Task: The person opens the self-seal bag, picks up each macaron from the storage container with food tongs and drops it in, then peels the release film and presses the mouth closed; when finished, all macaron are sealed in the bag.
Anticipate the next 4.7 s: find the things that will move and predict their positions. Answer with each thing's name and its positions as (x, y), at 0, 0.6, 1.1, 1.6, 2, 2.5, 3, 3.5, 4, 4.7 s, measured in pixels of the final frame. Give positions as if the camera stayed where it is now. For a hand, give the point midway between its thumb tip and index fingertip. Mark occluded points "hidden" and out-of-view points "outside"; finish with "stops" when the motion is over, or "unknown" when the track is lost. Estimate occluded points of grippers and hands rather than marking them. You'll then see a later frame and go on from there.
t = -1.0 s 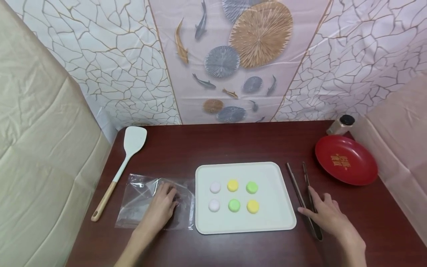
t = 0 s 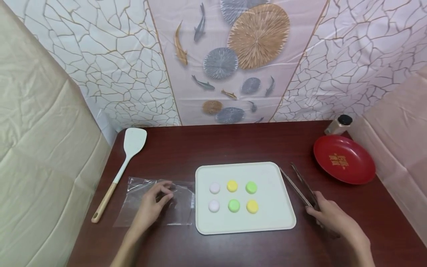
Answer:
metal food tongs: (306, 197) (288, 206) (285, 211) (280, 208) (258, 204) (226, 203) (208, 202) (191, 203) (175, 201) (164, 202)
yellow macaron: (252, 207) (252, 207) (252, 205) (248, 199) (224, 193) (194, 198) (177, 199) (164, 202) (151, 203) (133, 205)
right hand: (310, 201) (300, 216) (295, 219) (292, 215) (267, 207) (237, 205) (219, 203) (207, 204) (192, 205) (177, 203)

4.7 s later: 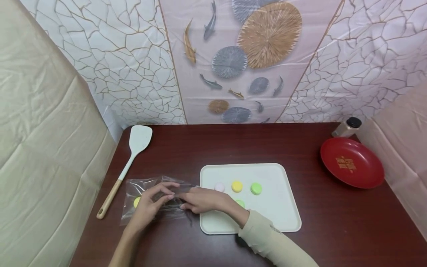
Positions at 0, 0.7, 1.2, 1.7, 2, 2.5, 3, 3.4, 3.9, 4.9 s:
metal food tongs: (171, 202) (208, 199) (270, 197) (284, 205) (283, 205) (282, 206) (260, 203) (232, 204) (211, 202) (181, 195)
green macaron: (256, 188) (256, 188) (256, 188) (256, 188) (256, 188) (255, 186) (230, 189) (203, 196) (182, 198) (151, 190)
right hand: (182, 202) (228, 201) (280, 204) (296, 214) (296, 216) (294, 213) (272, 209) (245, 208) (224, 205) (192, 200)

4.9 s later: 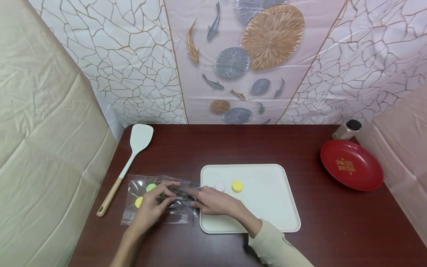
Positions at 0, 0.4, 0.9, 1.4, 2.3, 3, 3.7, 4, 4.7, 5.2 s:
metal food tongs: (181, 194) (175, 195) (177, 195) (204, 200) (267, 214) (272, 214) (267, 210) (250, 203) (227, 205) (212, 203)
green macaron: (239, 205) (239, 205) (239, 205) (239, 205) (239, 205) (240, 205) (234, 198) (218, 194) (195, 199) (182, 199)
right hand: (193, 199) (186, 197) (186, 196) (216, 202) (278, 218) (285, 220) (278, 215) (262, 209) (239, 208) (224, 205)

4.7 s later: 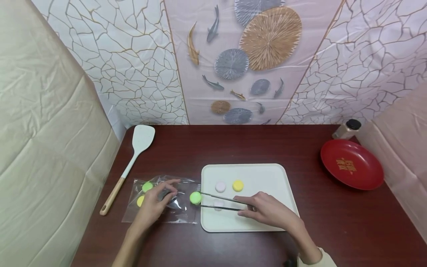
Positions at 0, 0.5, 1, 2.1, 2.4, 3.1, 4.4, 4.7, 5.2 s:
metal food tongs: (227, 204) (213, 202) (193, 201) (208, 202) (241, 196) (266, 198) (230, 203) (215, 204) (199, 197)
green macaron: (195, 198) (182, 198) (163, 196) stops
yellow macaron: (238, 185) (238, 185) (238, 185) (238, 185) (238, 185) (238, 185) (200, 193) (185, 196) (170, 192)
right hand: (239, 206) (224, 204) (204, 203) (224, 203) (252, 200) (276, 205) (242, 206) (226, 205) (210, 200)

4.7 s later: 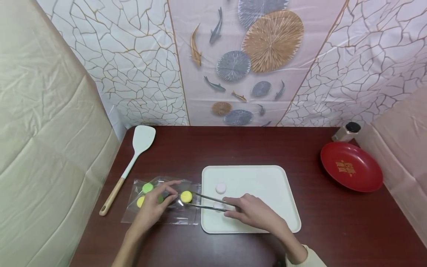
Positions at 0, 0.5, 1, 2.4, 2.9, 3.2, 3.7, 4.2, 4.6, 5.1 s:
metal food tongs: (216, 205) (199, 198) (193, 196) (232, 206) (250, 216) (249, 216) (248, 213) (236, 210) (220, 208) (203, 205)
yellow macaron: (186, 197) (171, 192) hidden (158, 184) stops
pale lilac macaron: (219, 207) (219, 207) (219, 207) (219, 207) (219, 207) (219, 207) (220, 203) (206, 201) (190, 201) (174, 201)
right hand: (227, 206) (211, 201) (204, 198) (244, 209) (263, 219) (261, 219) (259, 216) (248, 212) (229, 209) (212, 206)

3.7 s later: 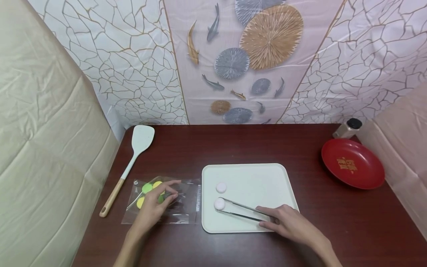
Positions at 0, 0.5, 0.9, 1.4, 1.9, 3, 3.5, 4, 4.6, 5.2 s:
metal food tongs: (249, 212) (236, 210) (220, 207) (203, 205) (197, 205) (240, 197) (249, 196) (248, 198) (215, 201) (198, 196)
pale lilac macaron: (220, 203) (206, 201) (190, 202) (174, 201) (171, 202) stops
pale lilac macaron: (221, 188) (221, 188) (221, 188) (221, 188) (221, 188) (221, 188) (221, 187) (219, 187) (187, 193) (171, 191)
right hand: (260, 216) (248, 211) (230, 208) (212, 206) (206, 205) (249, 200) (259, 201) (257, 201) (224, 202) (207, 198)

